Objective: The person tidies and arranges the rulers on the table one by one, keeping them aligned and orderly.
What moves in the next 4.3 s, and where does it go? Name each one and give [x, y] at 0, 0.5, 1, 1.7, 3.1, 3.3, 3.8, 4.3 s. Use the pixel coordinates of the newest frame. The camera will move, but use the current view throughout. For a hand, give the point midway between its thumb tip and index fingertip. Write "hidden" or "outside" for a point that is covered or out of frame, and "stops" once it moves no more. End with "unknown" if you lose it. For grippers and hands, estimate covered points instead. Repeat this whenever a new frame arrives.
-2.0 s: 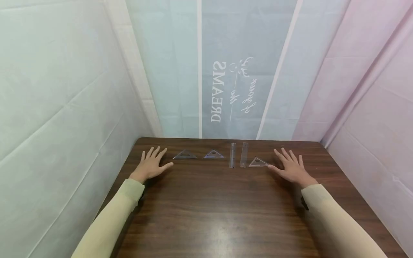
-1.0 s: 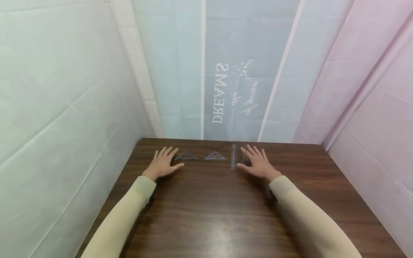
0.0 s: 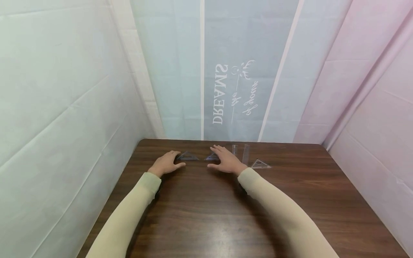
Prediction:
right hand: [212, 158] [201, 158] [196, 159] [196, 159] [197, 160] [196, 160] [196, 162] [196, 166]

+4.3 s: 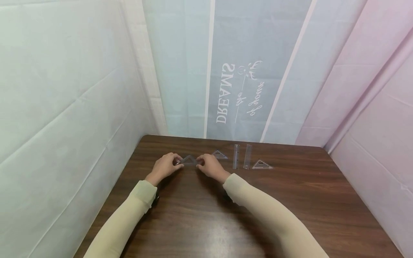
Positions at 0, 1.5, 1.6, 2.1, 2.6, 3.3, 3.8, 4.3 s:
clear grey-tinted triangle ruler: [189, 161] [191, 177] [190, 178] [188, 185] [186, 189] [185, 193] stops
left hand: [185, 165] [184, 180] [183, 181] [181, 188] [179, 194] stops
right hand: [199, 164] [201, 181] [201, 183] [199, 191] [198, 196] stops

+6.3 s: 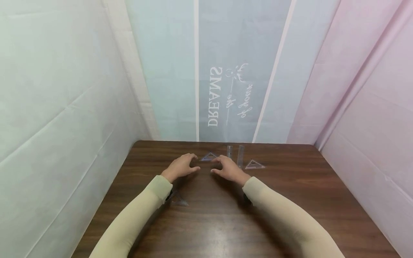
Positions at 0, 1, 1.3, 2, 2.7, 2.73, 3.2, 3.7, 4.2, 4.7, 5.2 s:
left hand: [201, 165] [210, 162] [209, 163] [210, 162] [210, 161] [210, 160] [210, 160] [210, 159] [210, 159] [211, 162] [211, 167]
right hand: [214, 167] [218, 162] [218, 162] [218, 162] [218, 161] [218, 161] [219, 160] [219, 160] [221, 160] [221, 162] [221, 168]

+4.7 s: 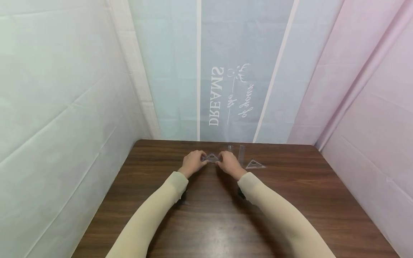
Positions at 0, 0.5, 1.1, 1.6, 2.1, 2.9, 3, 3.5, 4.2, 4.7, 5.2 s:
clear blue-tinted triangle ruler: [212, 158] [211, 163] [211, 171] [209, 179] [207, 187] [207, 194] [206, 195] [206, 196] [206, 195] stops
left hand: [210, 160] [210, 165] [208, 173] [207, 181] [205, 189] [204, 197] [203, 198] [203, 200] [202, 200] [202, 199] [205, 195]
right hand: [220, 161] [220, 166] [219, 174] [218, 183] [217, 191] [215, 198] stops

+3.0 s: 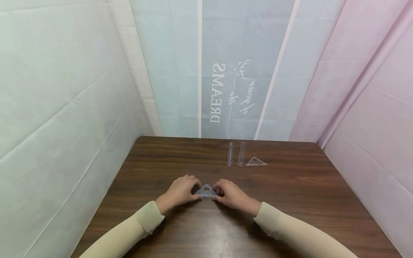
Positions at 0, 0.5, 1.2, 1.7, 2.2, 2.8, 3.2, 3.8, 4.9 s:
left hand: [204, 195] [203, 196] [203, 196] [202, 195] [206, 192] [220, 180] [232, 171] [242, 166] [252, 167]
right hand: [215, 196] [215, 198] [215, 198] [215, 197] [216, 195] [229, 186] [244, 176] [260, 168] [262, 163]

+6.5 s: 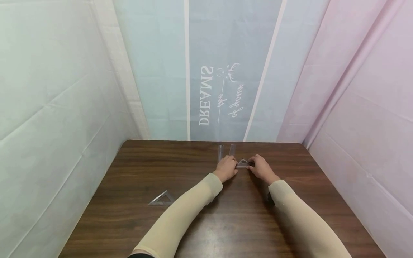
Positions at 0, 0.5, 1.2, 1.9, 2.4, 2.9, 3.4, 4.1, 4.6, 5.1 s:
clear colorless triangle ruler: [243, 164] [243, 164] [240, 163] [231, 165] [227, 166] [226, 172] [224, 179] [223, 191] [224, 196] [223, 195]
left hand: [241, 169] [241, 168] [239, 166] [232, 167] [227, 168] [225, 175] [224, 182] [223, 194] [223, 199] [222, 199]
right hand: [252, 166] [251, 166] [250, 164] [240, 166] [236, 169] [234, 176] [234, 182] [233, 194] [234, 200] [232, 200]

